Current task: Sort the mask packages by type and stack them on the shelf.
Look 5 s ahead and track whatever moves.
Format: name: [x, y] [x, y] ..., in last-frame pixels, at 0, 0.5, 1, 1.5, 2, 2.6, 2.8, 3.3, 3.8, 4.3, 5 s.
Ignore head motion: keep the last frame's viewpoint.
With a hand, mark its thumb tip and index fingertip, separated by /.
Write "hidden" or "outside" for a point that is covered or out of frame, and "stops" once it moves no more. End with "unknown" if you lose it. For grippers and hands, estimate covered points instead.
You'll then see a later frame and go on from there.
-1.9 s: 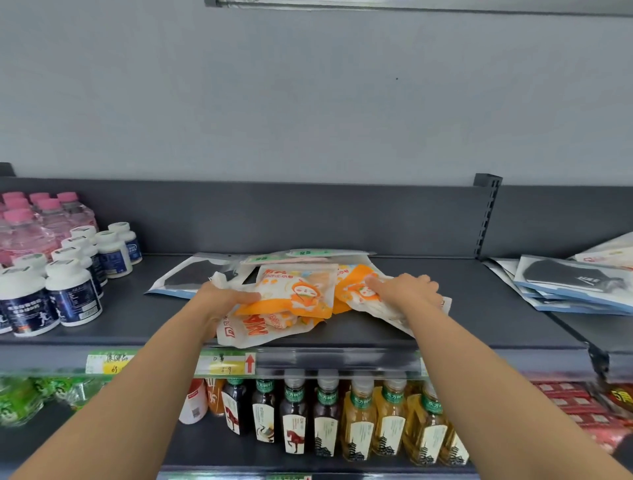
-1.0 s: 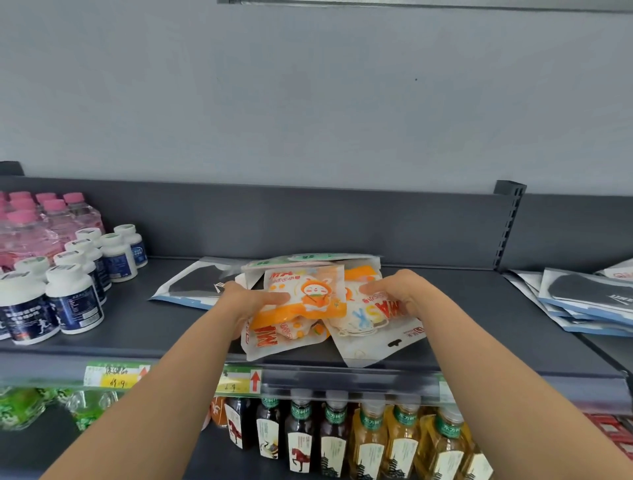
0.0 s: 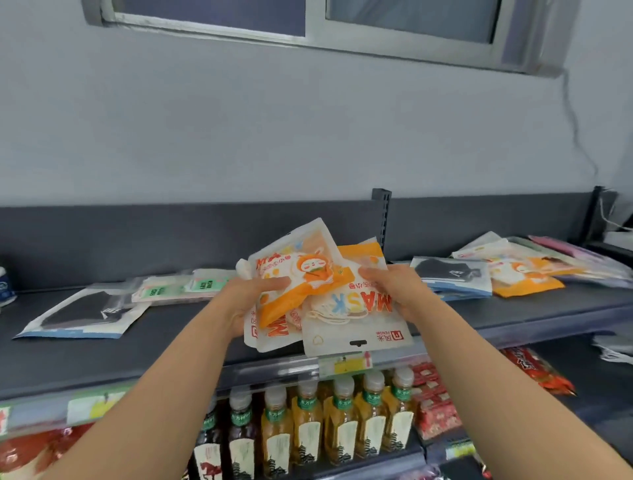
orange and white mask package: [297, 272] [459, 257] [492, 226] [491, 242] [480, 248] [469, 252] stops
orange and white mask package: [353, 304] [509, 291] [538, 254] stops
orange and white mask package: [280, 327] [435, 303] [474, 262] [473, 272] [467, 271] [459, 270] [459, 270] hidden hidden hidden hidden
black mask in white and blue package: [84, 311] [84, 311] [84, 311] [84, 311] [84, 311] [84, 311] [84, 311] [84, 311] [84, 311] [84, 312] [116, 319]
clear face mask packs with green labels: [186, 287] [186, 287] [186, 287] [186, 287] [186, 287] [186, 287] [186, 287] [186, 287] [197, 289] [202, 299] [216, 308]
left hand: [295, 285]/[282, 282] [463, 267]/[443, 263] [497, 230]/[476, 230] [495, 241]/[445, 235] [490, 238]/[445, 239] [480, 226]/[458, 223] [450, 226]/[432, 224] [294, 272]/[282, 273] [137, 308]/[120, 308] [140, 291]/[111, 286] [113, 303]/[77, 302]
right hand: [358, 272]/[360, 279] [515, 258]/[516, 262] [541, 229]/[540, 235] [530, 235]/[539, 236] [540, 231]/[538, 233] [512, 217]/[505, 209] [474, 222]/[464, 214] [324, 253]/[314, 243] [219, 288]/[221, 274] [219, 291]/[226, 276] [184, 297]/[217, 277]

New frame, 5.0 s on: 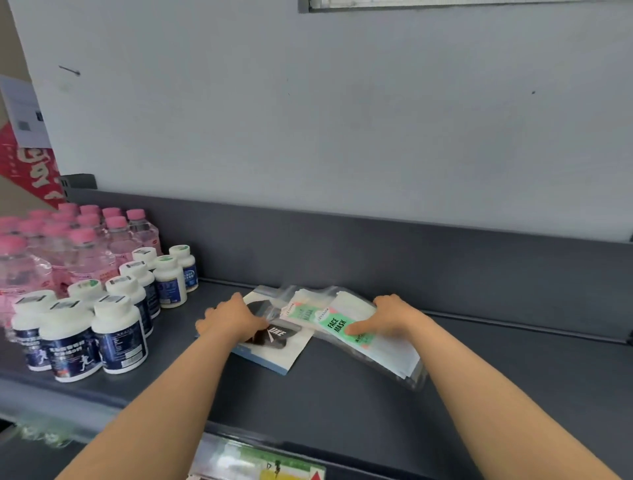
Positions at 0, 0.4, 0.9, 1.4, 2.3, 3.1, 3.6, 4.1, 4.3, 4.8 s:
black mask in white and blue package: [269, 332] [284, 338] [338, 321] [527, 346] outside outside outside outside outside outside
clear face mask packs with green labels: [348, 328] [345, 327] [403, 321] outside outside outside outside outside stops
left hand: [271, 318]/[240, 306] [273, 329]/[243, 319] [323, 293]/[309, 293] [492, 325]/[500, 325] outside outside outside outside outside outside
right hand: [342, 331]/[373, 308] [336, 334]/[371, 318] [424, 311]/[435, 317] outside outside outside outside outside outside outside

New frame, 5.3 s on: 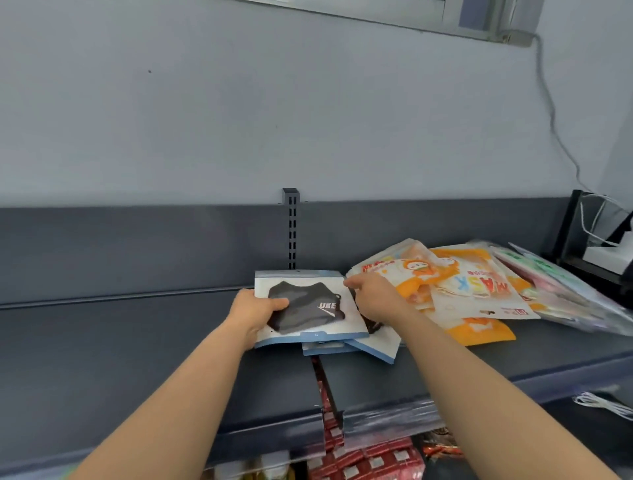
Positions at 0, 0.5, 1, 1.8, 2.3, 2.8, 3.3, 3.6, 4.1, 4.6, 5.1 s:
black mask in white and blue package: [307, 308] [261, 320] [247, 319] [231, 327] [212, 327] hidden hidden hidden hidden hidden hidden
black mask in white and blue package: [376, 336] [356, 316] [342, 306] [294, 315] [267, 318] [233, 317] [233, 316] [241, 315] [212, 329] hidden hidden
black mask in white and blue package: hidden hidden hidden hidden [377, 325] [331, 306] [324, 292] [263, 289] [256, 311] [223, 316] [244, 316]
black mask in white and blue package: hidden hidden hidden hidden hidden hidden hidden hidden [338, 313] [328, 312] [301, 270]
left hand: [289, 305]/[279, 303] [240, 317]/[234, 303] [220, 321]/[201, 299] [239, 322]/[213, 294] [232, 308]/[207, 284] [204, 306]/[187, 292] [205, 306]/[184, 292] [207, 286]/[194, 288] [227, 294]/[193, 280] [189, 303]/[177, 287] [208, 292]/[198, 285]
right hand: [363, 291]/[346, 281] [336, 310]/[343, 283] [344, 293]/[341, 285] [306, 311]/[308, 295] [287, 315]/[306, 274] [314, 321]/[328, 298] [314, 282]/[322, 282] [266, 301]/[268, 281] [258, 315]/[262, 287] [307, 327]/[323, 322] [308, 278]/[307, 265]

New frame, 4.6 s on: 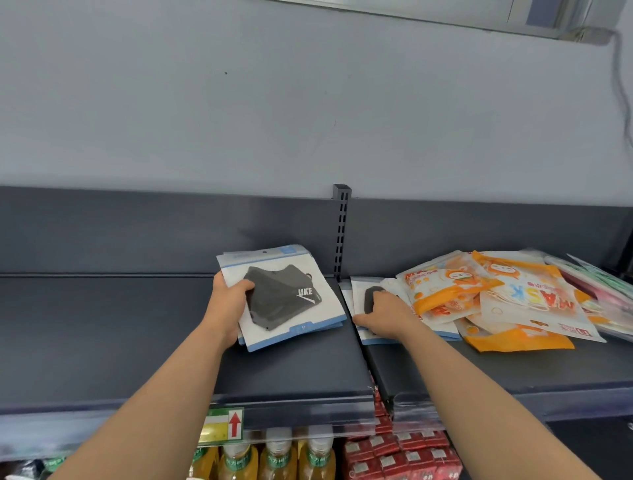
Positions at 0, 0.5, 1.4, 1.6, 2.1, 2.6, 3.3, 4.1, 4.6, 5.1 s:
black mask in white and blue package: [283, 297] [302, 299] hidden hidden hidden hidden hidden hidden hidden hidden
black mask in white and blue package: [378, 304] [356, 260] [311, 300] [279, 299] [283, 301] [286, 311] [259, 293] hidden hidden hidden
black mask in white and blue package: hidden [381, 318] [376, 311] [374, 309] [361, 273] [328, 295] [320, 277] [321, 266] [319, 256] [319, 263]
left hand: [251, 283]/[239, 268] [269, 275]/[258, 268] [288, 286]/[252, 261] [256, 284]/[225, 268] [259, 283]/[227, 269] [296, 285]/[251, 263] [298, 274]/[288, 253] [299, 277]/[276, 258] [296, 270]/[272, 248] [298, 279]/[267, 253]
right hand: [355, 316]/[370, 313] [361, 269]/[358, 257] [337, 286]/[341, 267] [356, 316]/[366, 296] [365, 290]/[363, 298] [333, 305]/[317, 285] [334, 284]/[343, 265] [350, 277]/[353, 264] [352, 267]/[355, 242] [345, 273]/[354, 249]

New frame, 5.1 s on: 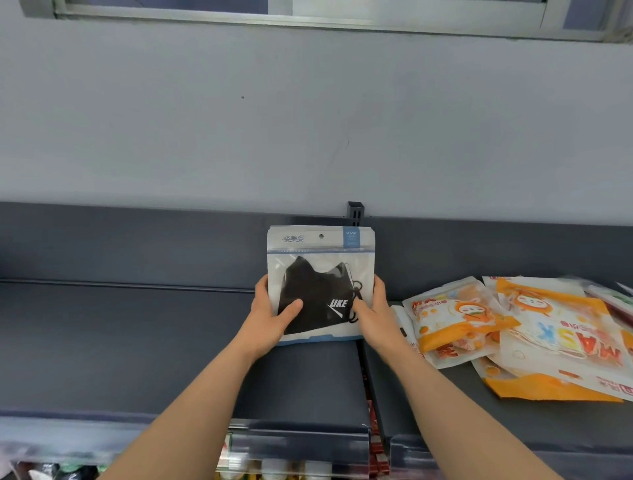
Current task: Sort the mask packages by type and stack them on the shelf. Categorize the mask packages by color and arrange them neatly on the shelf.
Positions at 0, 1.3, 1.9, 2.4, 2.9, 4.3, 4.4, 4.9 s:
black mask in white and blue package: [320, 285] [42, 270] [68, 263] [67, 268] [59, 272] [32, 277] [32, 277] hidden
left hand: [301, 300]/[274, 272] [27, 280]/[15, 259] [53, 273]/[52, 260] [53, 274]/[55, 260] [50, 286]/[48, 268] [139, 278]/[145, 250] [175, 282]/[181, 256] [352, 310]/[345, 287]
right hand: [351, 295]/[363, 270] [103, 279]/[102, 256] [108, 278]/[119, 254] [95, 279]/[151, 252] [84, 283]/[148, 252] [183, 301]/[230, 268] [221, 308]/[268, 276] [422, 337]/[452, 305]

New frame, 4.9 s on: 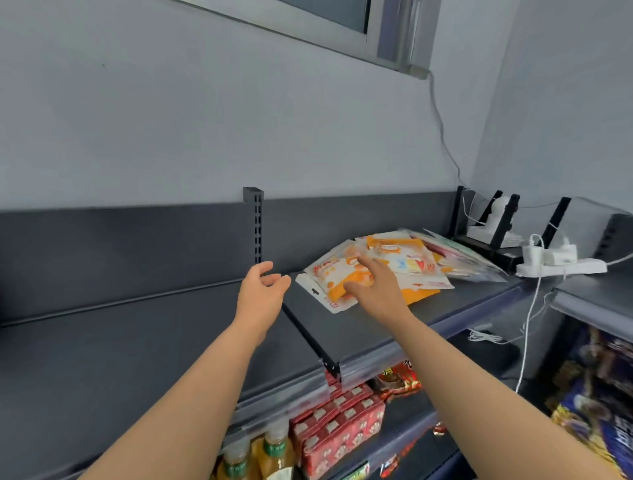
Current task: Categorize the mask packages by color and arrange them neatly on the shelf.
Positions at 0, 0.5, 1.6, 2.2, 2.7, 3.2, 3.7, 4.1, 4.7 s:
orange and white mask package: [339, 271] [343, 272] [335, 275] [329, 278] [318, 280] [312, 278] [252, 263] [206, 275] [199, 271]
orange and white mask package: [408, 262] [408, 262] [391, 276] [385, 280] [394, 282] [372, 256] [300, 272] [261, 280] [258, 276]
orange and white mask package: [331, 299] [331, 299] [331, 299] [331, 299] [331, 299] [324, 296] [317, 292] [311, 290] [326, 230]
left hand: [287, 278]/[271, 262] [327, 269]/[319, 275] [331, 266]/[309, 268] [323, 270]/[311, 267] [312, 273]/[299, 267] [297, 268]/[291, 265] [298, 274]/[268, 264] [251, 280]/[222, 272] [247, 278]/[214, 276]
right hand: [344, 283]/[356, 256] [359, 256]/[369, 244] [389, 264]/[384, 244] [396, 287]/[366, 252] [394, 288]/[376, 254] [365, 232]/[374, 240] [317, 241]/[317, 261] [315, 284]/[332, 264] [345, 231]/[349, 218]

